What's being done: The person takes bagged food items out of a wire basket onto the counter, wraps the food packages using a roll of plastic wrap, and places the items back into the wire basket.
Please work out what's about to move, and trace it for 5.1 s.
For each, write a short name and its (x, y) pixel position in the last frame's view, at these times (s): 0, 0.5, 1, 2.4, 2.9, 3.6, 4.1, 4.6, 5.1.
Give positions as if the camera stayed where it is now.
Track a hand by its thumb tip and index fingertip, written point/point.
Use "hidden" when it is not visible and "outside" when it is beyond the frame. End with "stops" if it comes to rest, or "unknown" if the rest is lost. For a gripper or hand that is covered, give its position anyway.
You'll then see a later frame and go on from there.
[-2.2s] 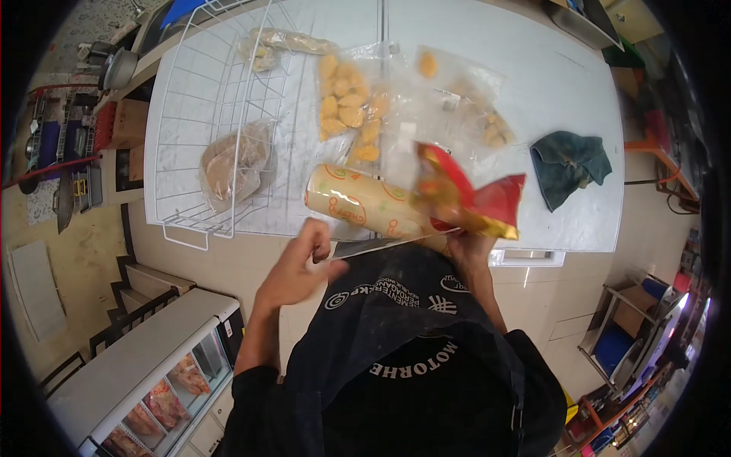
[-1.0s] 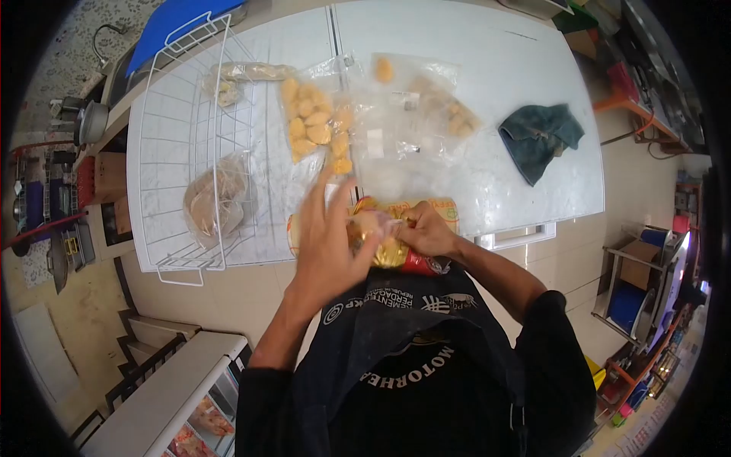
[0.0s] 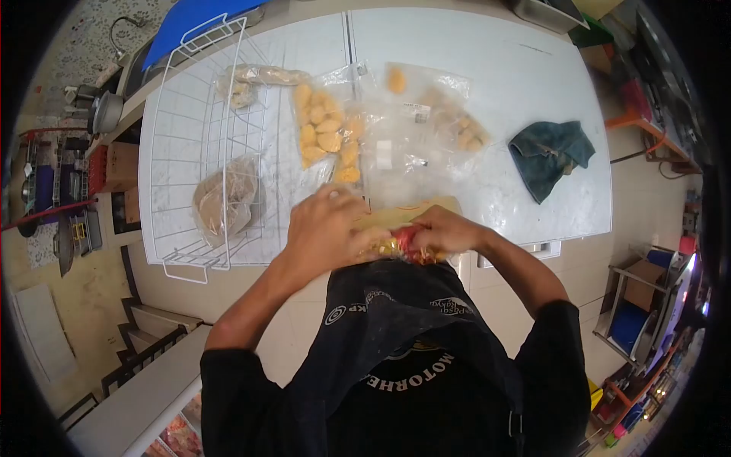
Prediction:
roll of plastic wrap: (383, 222) (383, 222) (383, 222) (506, 216) (451, 221) (463, 224) (421, 235) (414, 231) (414, 231)
red and gold food packet: (400, 243) (370, 243) (377, 223) (170, 153) (217, 170) stops
large clear bag of nuggets: (321, 121) (321, 121) (321, 121) (321, 121) (321, 121) (321, 121) (321, 116) (321, 119) (323, 106)
long wrapped bundle of pale food: (256, 80) (256, 80) (256, 80) (256, 80) (266, 79) (228, 122) stops
left hand: (392, 249)/(379, 194) (393, 238)/(396, 237) (392, 240)/(389, 191) (193, 136)/(195, 123) (259, 86)/(263, 69) (209, 137)/(221, 106) (292, 155)/(306, 130) (318, 163)/(298, 146) (269, 113)/(273, 112)
right hand: (411, 244)/(409, 244) (408, 240)/(397, 194) (396, 188)/(389, 207) (590, 234)/(605, 238) (510, 235)/(512, 275) (524, 223)/(524, 271) (501, 233)/(489, 251) (404, 141)/(396, 121) (368, 68)/(366, 72)

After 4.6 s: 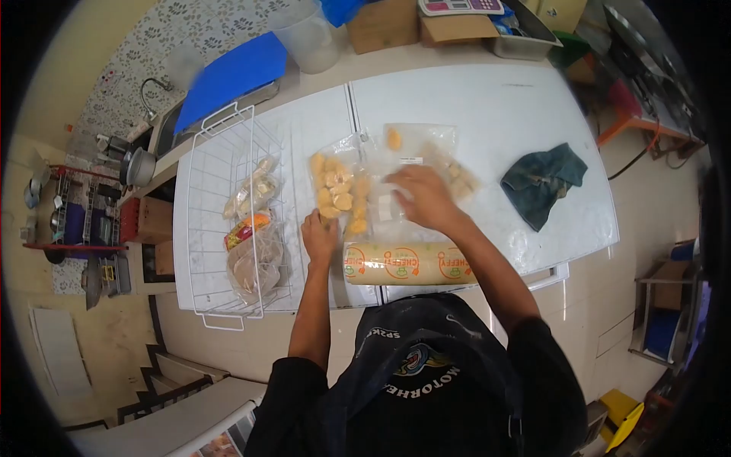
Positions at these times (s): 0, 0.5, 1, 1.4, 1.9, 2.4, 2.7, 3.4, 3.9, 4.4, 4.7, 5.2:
roll of plastic wrap: (409, 263) (409, 263) (409, 263) (409, 263) (425, 269) (431, 270) (434, 272) (407, 269) (408, 282) (407, 284) (406, 282) (414, 279)
large clear bag of nuggets: (335, 183) (333, 172) (374, 202) (431, 194) (525, 236) (511, 234) (509, 230) (466, 216) (421, 234) (416, 254) (420, 253) (425, 246)
left hand: (334, 221)/(316, 206) (289, 178)/(292, 178) (366, 170)/(371, 173) (418, 214)/(415, 198) (456, 283)/(458, 263) (469, 272)/(469, 267) (463, 270)/(460, 267) (440, 286)/(440, 279) (426, 289)/(422, 287) (389, 279)/(392, 273) (346, 259)/(352, 256) (352, 280)/(356, 273)
right hand: (397, 194)/(389, 178) (362, 137)/(362, 141) (364, 240)/(372, 179) (450, 179)/(447, 171) (552, 210)/(542, 222) (535, 210)/(531, 224) (536, 207)/(533, 222) (480, 195)/(488, 204) (419, 209)/(428, 207) (424, 257)/(419, 245) (424, 260)/(420, 247) (427, 249)/(427, 234)

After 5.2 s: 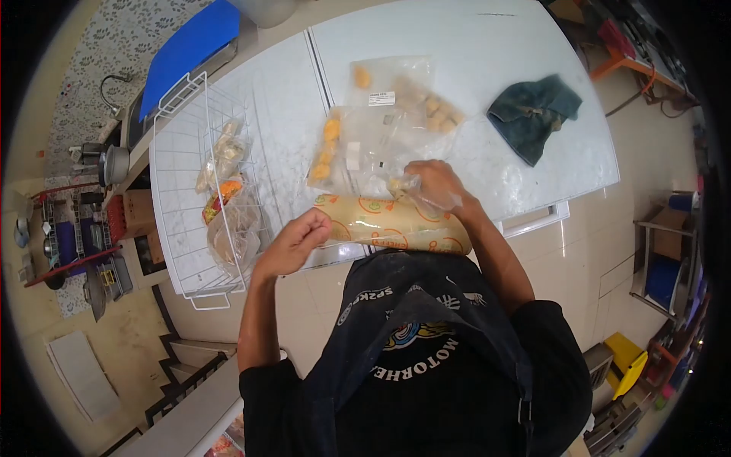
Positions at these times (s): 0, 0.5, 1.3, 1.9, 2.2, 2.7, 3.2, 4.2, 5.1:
large clear bag of nuggets: (409, 189) (398, 180) (388, 228) (383, 239) (390, 239) (406, 241) (396, 239) (388, 232) (387, 226)
left hand: (328, 236)/(332, 228) (383, 285)/(394, 280) (387, 278)/(397, 273) (384, 255)/(346, 207) (395, 270)/(356, 193) (399, 258)/(403, 214) (381, 252)/(390, 224) (386, 215)/(393, 197) (354, 214)/(353, 201)
right hand: (410, 192)/(408, 175) (390, 186)/(398, 174) (328, 196)/(351, 211) (346, 219)/(358, 219) (355, 212)/(360, 215) (411, 190)/(397, 218) (436, 256)/(444, 246) (428, 202)/(436, 199) (416, 209)/(407, 206)

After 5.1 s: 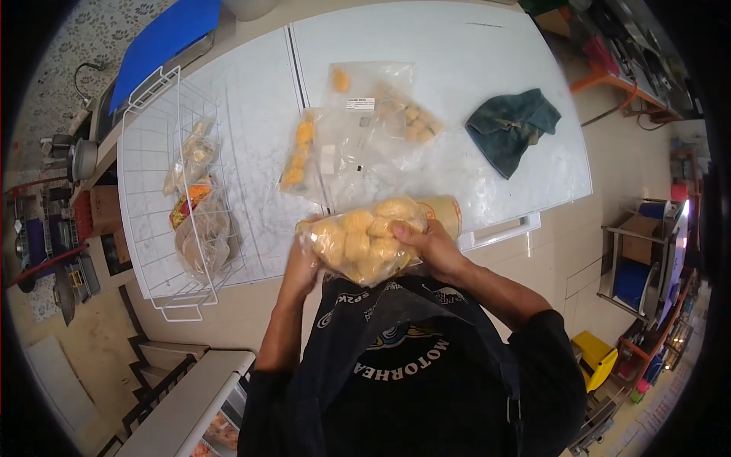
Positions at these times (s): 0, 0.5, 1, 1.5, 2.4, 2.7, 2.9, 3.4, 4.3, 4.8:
large clear bag of nuggets: (363, 240) (380, 233) (377, 255) (393, 253) (379, 201) (362, 226) (370, 231) (376, 202) stops
left hand: (330, 227)/(327, 211) (360, 241)/(369, 208) (383, 207)/(403, 219) (390, 275)/(380, 250) (318, 211)/(330, 202) (370, 233)/(302, 186) (370, 231)/(310, 189) (348, 205)/(381, 227) (373, 218)/(354, 163) (365, 217)/(360, 180)
right hand: (395, 225)/(384, 220) (389, 207)/(387, 225) (411, 262)/(380, 209) (387, 222)/(389, 246) (396, 195)/(394, 164) (403, 236)/(399, 217) (406, 240)/(416, 221) (372, 220)/(381, 151) (403, 215)/(433, 186) (403, 213)/(425, 194)

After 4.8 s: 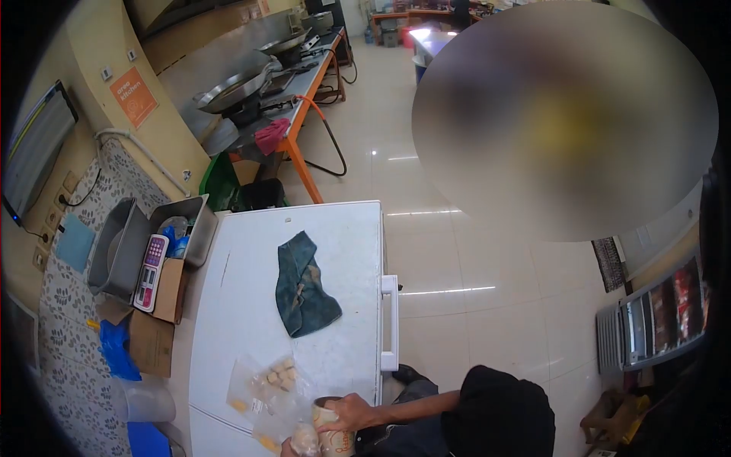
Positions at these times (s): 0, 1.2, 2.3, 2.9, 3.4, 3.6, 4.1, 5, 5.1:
roll of plastic wrap: (335, 432) (337, 445) outside (346, 450) (349, 455) (354, 453) (350, 454) (341, 456) outside
large clear bag of nuggets: (303, 440) outside stops
left hand: (320, 447)/(295, 439) outside (335, 442)/(328, 442) outside outside outside/(354, 454) outside outside outside
right hand: (319, 429)/(315, 407) (339, 372)/(353, 386) (339, 443)/(326, 436) (363, 447)/(355, 447) (372, 452)/(364, 453) (376, 452)/(369, 453) (371, 455)/(369, 449) (341, 449)/(342, 442) (343, 447)/(343, 440)

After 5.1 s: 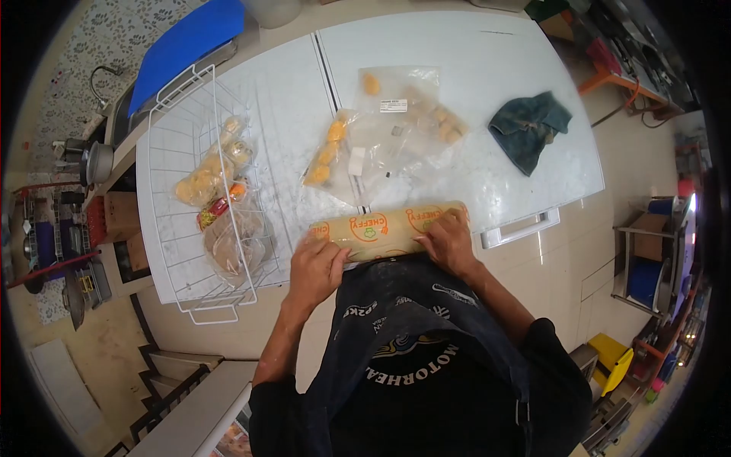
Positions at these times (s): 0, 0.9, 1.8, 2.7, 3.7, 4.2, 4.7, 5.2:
clear bag with a few nuggets: (342, 153) (342, 153) (385, 141) (395, 254) (393, 257) (385, 258) (424, 226) (402, 227)
left hand: (347, 248)/(336, 254) (411, 318)/(416, 291) (392, 276)/(394, 266) (332, 205)/(327, 195) (373, 259)/(384, 240) (371, 214)/(398, 214) (397, 235)/(399, 196) (411, 220)/(417, 209)
right hand: (416, 235)/(429, 233) (379, 175)/(367, 166) (377, 131)/(363, 122) (379, 242)/(369, 247) (417, 267)/(399, 251) (427, 242)/(411, 213) (422, 197)/(409, 206) (427, 213)/(427, 183)

